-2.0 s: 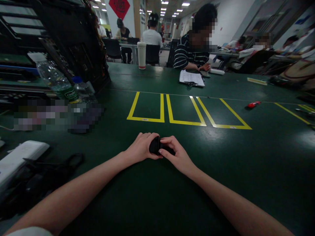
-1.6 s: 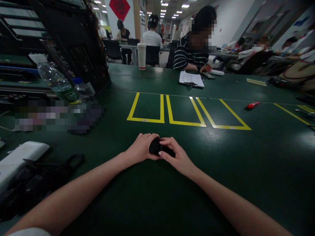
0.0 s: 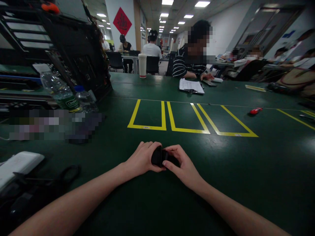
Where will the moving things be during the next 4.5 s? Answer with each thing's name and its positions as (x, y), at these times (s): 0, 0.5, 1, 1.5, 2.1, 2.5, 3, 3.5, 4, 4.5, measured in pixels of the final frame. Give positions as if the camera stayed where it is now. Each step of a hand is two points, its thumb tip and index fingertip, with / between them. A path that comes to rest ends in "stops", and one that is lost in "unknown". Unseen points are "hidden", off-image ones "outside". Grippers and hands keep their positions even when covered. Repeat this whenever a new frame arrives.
right hand: (165, 162)/(165, 152) (163, 159)/(162, 151) (162, 157)/(159, 150) (162, 161)/(161, 151) (162, 162)/(161, 152) stops

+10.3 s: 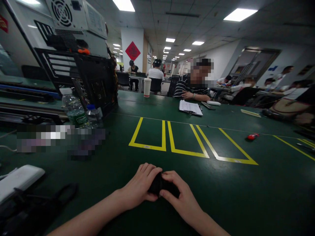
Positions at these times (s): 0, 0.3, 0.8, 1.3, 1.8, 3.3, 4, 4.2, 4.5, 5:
left hand: (154, 197)/(163, 171) (155, 196)/(164, 172) (155, 196)/(164, 172) (155, 194)/(163, 171) (155, 192)/(163, 171) stops
right hand: (162, 192)/(161, 182) (161, 193)/(160, 181) (162, 191)/(159, 180) (162, 187)/(159, 178) (162, 187)/(160, 176) (161, 184)/(160, 174) (161, 188)/(159, 175) (161, 185)/(160, 176) (160, 188)/(159, 175) (159, 186)/(158, 175)

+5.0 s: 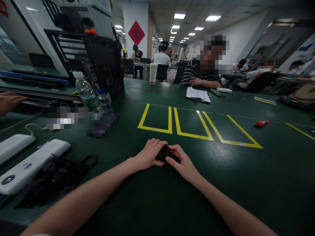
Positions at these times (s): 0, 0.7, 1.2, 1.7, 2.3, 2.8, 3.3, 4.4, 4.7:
right hand: (167, 158)/(166, 150) (168, 155)/(168, 147) (168, 155)/(168, 145) (168, 154)/(167, 145) (168, 153)/(167, 146) (168, 154)/(167, 146) (168, 153)/(166, 146) (169, 152)/(169, 143) (168, 153)/(168, 146)

